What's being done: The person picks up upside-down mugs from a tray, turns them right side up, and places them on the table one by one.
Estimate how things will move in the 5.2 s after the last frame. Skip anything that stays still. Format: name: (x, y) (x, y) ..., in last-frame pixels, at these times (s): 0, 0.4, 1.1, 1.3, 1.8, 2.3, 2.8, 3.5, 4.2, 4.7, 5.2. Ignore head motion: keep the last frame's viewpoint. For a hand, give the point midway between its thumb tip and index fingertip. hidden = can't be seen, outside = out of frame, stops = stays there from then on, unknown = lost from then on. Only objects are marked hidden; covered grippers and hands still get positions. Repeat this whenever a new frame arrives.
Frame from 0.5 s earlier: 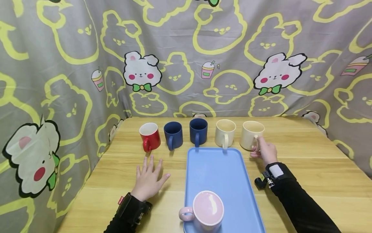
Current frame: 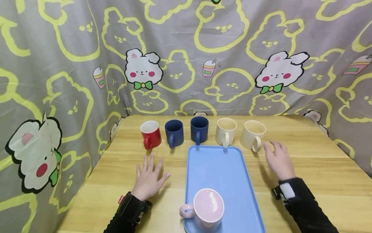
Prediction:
pink mug: (208, 209) (208, 209) (207, 208) (209, 208) (216, 207) (213, 200) (213, 195) (216, 185) (286, 134) (279, 138) hidden
right hand: (271, 145) (268, 167) (266, 174) (266, 175) (266, 180) (240, 174) (220, 184) (236, 176) (306, 145) (296, 143) unknown

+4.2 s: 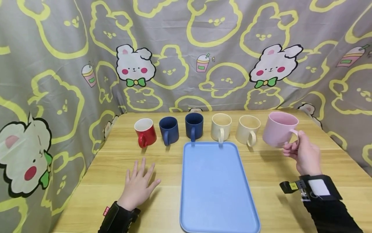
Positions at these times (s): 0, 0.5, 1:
right hand: (300, 139) (290, 137) unknown

